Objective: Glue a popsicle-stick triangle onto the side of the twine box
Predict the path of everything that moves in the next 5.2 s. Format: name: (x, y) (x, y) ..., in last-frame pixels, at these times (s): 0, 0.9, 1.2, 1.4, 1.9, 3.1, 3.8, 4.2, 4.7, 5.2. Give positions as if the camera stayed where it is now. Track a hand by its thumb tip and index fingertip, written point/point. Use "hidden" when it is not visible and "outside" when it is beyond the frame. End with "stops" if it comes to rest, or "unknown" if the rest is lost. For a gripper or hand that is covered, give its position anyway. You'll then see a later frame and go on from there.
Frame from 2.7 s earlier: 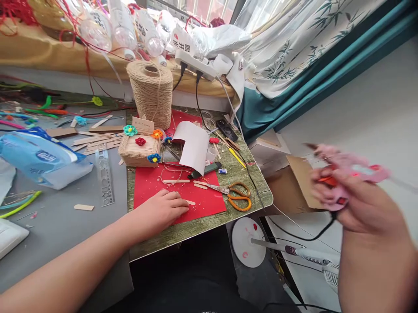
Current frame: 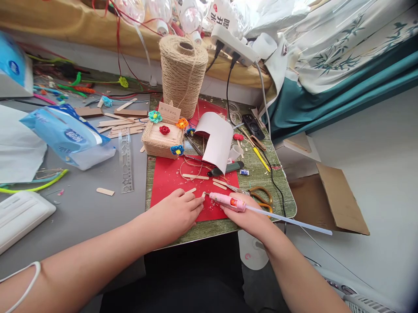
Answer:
pink hot glue gun: (229, 202) (229, 202) (229, 202) (229, 203) (275, 182) hidden (271, 169) stops
short popsicle stick piece: (191, 190) (191, 190) (191, 190) (191, 190) (191, 190) (191, 191) (203, 192) (216, 192) (205, 196) (204, 195)
left hand: (196, 221)/(204, 207) (196, 221)/(204, 208) (197, 220)/(204, 208) (197, 220)/(204, 208) (196, 209)/(193, 204) (188, 193)/(180, 196) (199, 199)/(194, 199) (201, 209)/(197, 208) (188, 209)/(197, 209) (187, 209)/(195, 209)
right hand: (222, 204)/(219, 202) (221, 205)/(215, 198) (222, 204)/(215, 197) (224, 207)/(218, 201) (260, 187)/(257, 177) unknown

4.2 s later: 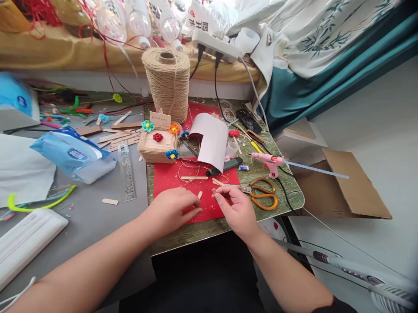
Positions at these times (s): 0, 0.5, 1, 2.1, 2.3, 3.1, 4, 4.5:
short popsicle stick piece: (214, 191) (205, 197) (203, 196) (203, 195) (204, 195) (205, 195) (207, 198) (207, 198)
left hand: (199, 209)/(197, 209) (189, 211)/(198, 210) (188, 211)/(196, 210) (190, 210)/(196, 209) (191, 210)/(196, 209) (193, 208)/(199, 206) (187, 197)/(194, 197) (185, 192)/(186, 192)
right hand: (215, 195)/(214, 195) (207, 196)/(206, 197) (206, 200)/(199, 197) (205, 199)/(198, 199) (204, 199)/(201, 204) (208, 199)/(208, 205) (232, 189)/(229, 184) (219, 187)/(219, 185)

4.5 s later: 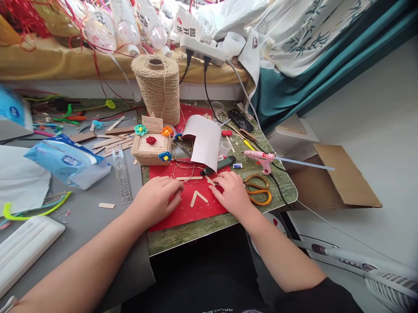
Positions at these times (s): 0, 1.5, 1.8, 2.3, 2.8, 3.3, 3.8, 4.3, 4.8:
short popsicle stick piece: (211, 182) (196, 203) (200, 207) (200, 207) (201, 206) (201, 207) (200, 208) stops
left hand: (179, 192)/(181, 192) (190, 202)/(187, 204) (195, 208)/(189, 210) (195, 209)/(189, 210) (196, 210)/(197, 209) (193, 209)/(194, 211) (194, 209)/(193, 212) (191, 208)/(193, 210) (191, 207)/(191, 208)
right hand: (213, 185)/(213, 184) (210, 203)/(207, 200) (211, 201)/(207, 200) (208, 204)/(205, 200) (209, 205)/(206, 202) (210, 205)/(206, 205) (208, 206)/(208, 208) (211, 205)/(208, 206) (206, 212)/(200, 207)

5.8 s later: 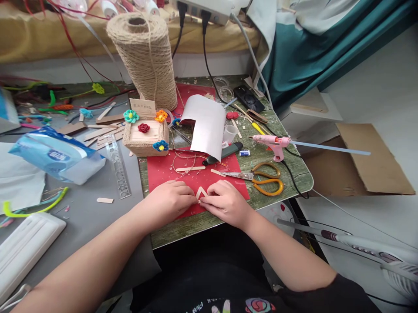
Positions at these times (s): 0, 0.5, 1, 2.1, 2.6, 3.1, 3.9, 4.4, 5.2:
right hand: (204, 203)/(203, 205) (204, 204)/(203, 205) (203, 203)/(203, 204) (213, 202)/(208, 201) (214, 207)/(210, 208) (211, 203)/(210, 205) (212, 202)/(210, 206) (213, 202)/(211, 205) (208, 206)/(201, 205)

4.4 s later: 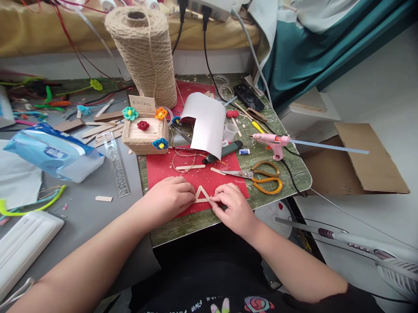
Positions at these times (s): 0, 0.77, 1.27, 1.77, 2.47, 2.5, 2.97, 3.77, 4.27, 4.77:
pink hot glue gun: (274, 142) (274, 142) (274, 142) (274, 142) (267, 160) (266, 161) (260, 178) (223, 200) (237, 192) (260, 179)
left hand: (194, 201)/(193, 203) (193, 202)/(193, 204) (188, 196)/(191, 197) (188, 200)/(193, 201) (175, 184)/(169, 190) (176, 184)/(170, 189) (175, 188)/(170, 191) (178, 190)/(171, 193) (189, 203)/(191, 204) (192, 200)/(190, 200)
right hand: (213, 200)/(211, 204) (208, 205)/(201, 204) (206, 205)/(201, 199) (204, 206)/(201, 207) unknown

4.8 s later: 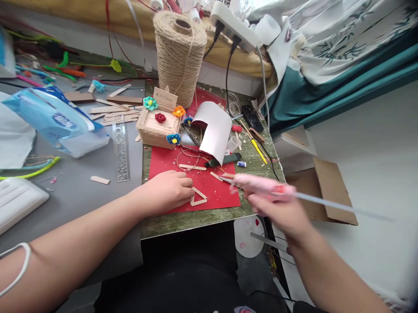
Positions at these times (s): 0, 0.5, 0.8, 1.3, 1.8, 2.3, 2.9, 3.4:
pink hot glue gun: (265, 187) (230, 197) (229, 199) (229, 193) (221, 197) (217, 199) stops
short popsicle stick piece: (193, 197) (192, 200) (192, 191) (194, 184) (193, 187) stops
left hand: (192, 198)/(189, 198) (192, 203)/(189, 201) (192, 199)/(188, 196) (191, 194)/(191, 196) (190, 188)/(191, 190) (188, 190)/(189, 191) stops
right hand: (252, 196)/(241, 182) (222, 205)/(223, 204) (222, 207)/(222, 204) (222, 201)/(221, 199) (219, 202)/(221, 204) (220, 205)/(224, 205) stops

